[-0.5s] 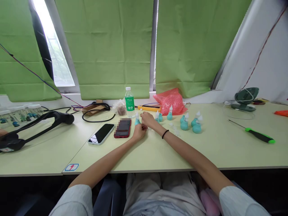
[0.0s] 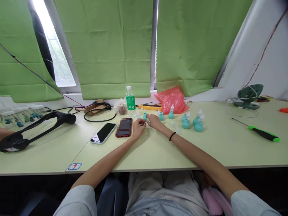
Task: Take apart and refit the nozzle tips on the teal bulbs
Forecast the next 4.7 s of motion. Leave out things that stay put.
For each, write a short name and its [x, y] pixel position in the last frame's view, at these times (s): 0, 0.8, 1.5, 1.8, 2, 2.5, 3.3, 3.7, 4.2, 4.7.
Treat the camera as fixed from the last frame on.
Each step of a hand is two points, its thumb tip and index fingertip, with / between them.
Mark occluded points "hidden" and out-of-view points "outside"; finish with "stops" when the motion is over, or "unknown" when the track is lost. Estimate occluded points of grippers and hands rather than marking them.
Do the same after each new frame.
left hand: [145, 124]/[146, 123] [151, 127]/[151, 125] [151, 128]/[151, 126] [152, 127]/[151, 125] [151, 126]/[151, 126] [152, 125]/[151, 124] [152, 125]/[153, 124] stops
right hand: [149, 121]/[148, 118] [153, 133]/[152, 128] [153, 131]/[152, 127] [153, 131]/[151, 127] stops

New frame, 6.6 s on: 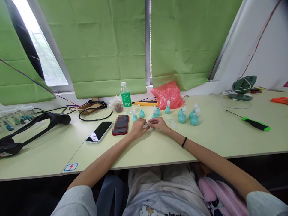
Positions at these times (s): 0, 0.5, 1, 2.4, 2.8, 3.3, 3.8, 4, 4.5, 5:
teal bulb: [142, 113] [142, 113] [142, 113] [142, 113] [142, 113] [142, 113] [149, 116] [152, 117] [159, 119] [159, 121]
left hand: [150, 126]/[148, 125] [148, 120]/[150, 121] [147, 120]/[149, 122] [149, 121]/[149, 125] [147, 121]/[147, 123] [149, 124]/[147, 122] [149, 125]/[145, 122] [148, 124]/[147, 119] stops
right hand: [149, 125]/[148, 123] [150, 124]/[149, 120] [150, 123]/[149, 120] [149, 125]/[148, 121] [148, 112]/[147, 109] [140, 113]/[137, 110] [146, 116]/[144, 113] [146, 114]/[142, 109] [156, 122]/[157, 116] [157, 124]/[157, 119]

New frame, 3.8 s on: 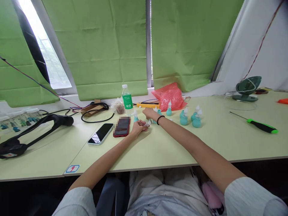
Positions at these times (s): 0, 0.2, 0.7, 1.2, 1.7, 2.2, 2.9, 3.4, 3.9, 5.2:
teal bulb: [150, 118] [153, 119] [161, 121] [161, 123] [159, 128] [161, 126] [162, 123] [161, 126] [161, 129] [163, 129]
clear nozzle base: [148, 124] [147, 123] [148, 124] [152, 123] [152, 126] [153, 126] [153, 125] [153, 124] [154, 126] [155, 127]
left hand: [150, 127]/[146, 124] [150, 125]/[148, 121] [150, 124]/[150, 121] [149, 124]/[150, 125] [151, 128]/[151, 126] [150, 128]/[153, 127] [152, 126]/[153, 125] [150, 124]/[151, 124] [152, 125]/[153, 126] [155, 128]/[155, 125]
right hand: [148, 118]/[145, 115] [147, 116]/[144, 111] [158, 124]/[158, 118] [158, 126]/[159, 121] [158, 130]/[156, 126] [157, 130]/[156, 126] [157, 126]/[157, 121] [158, 128]/[156, 124] stops

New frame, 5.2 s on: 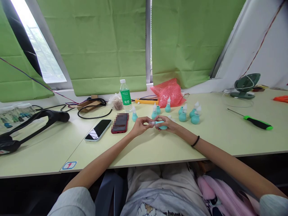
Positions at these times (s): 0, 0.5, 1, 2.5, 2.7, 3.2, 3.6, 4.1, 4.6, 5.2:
teal bulb: [162, 125] [159, 124] [158, 120] [160, 121] [160, 121] [161, 122] [160, 122] [161, 123] [160, 126] [161, 129]
left hand: [154, 125]/[154, 122] [150, 120]/[151, 119] [150, 121]/[150, 117] [143, 123]/[145, 122] [143, 122]/[143, 121] [146, 118]/[145, 117] [147, 118]/[149, 118] [148, 120]/[149, 121] stops
right hand: [156, 125]/[155, 121] [159, 117]/[160, 120] [155, 122]/[155, 122] [158, 123]/[156, 120] [158, 123]/[157, 122] [156, 124]/[156, 121] [155, 124]/[154, 120] [155, 125]/[154, 121] [154, 126]/[155, 128] [154, 124]/[154, 127]

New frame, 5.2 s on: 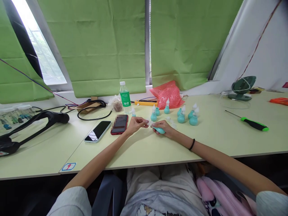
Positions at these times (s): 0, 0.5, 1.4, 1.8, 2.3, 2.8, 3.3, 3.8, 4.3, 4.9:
teal bulb: [160, 130] [159, 130] [142, 105] [141, 112] stops
clear nozzle base: [152, 125] [152, 125] [142, 97] [141, 102] [141, 107] stops
translucent nozzle tip: [149, 124] [149, 123] [142, 92] [141, 97] [140, 104] stops
clear nozzle base: hidden hidden hidden hidden hidden [165, 120] [154, 125] stops
left hand: [148, 122]/[149, 123] [149, 120]/[150, 123] [144, 98]/[142, 92] [142, 106]/[142, 103] [151, 115]/[150, 114] [143, 123]/[146, 122] [145, 126]/[144, 126] [150, 126]/[150, 125] stops
right hand: [153, 125]/[153, 129] [154, 123]/[152, 127] [159, 115]/[157, 115] [159, 115]/[158, 116] [170, 114]/[165, 112] [166, 123]/[163, 119] [155, 128]/[154, 123] [154, 129]/[151, 125] [154, 128]/[153, 124] [154, 128]/[154, 124]

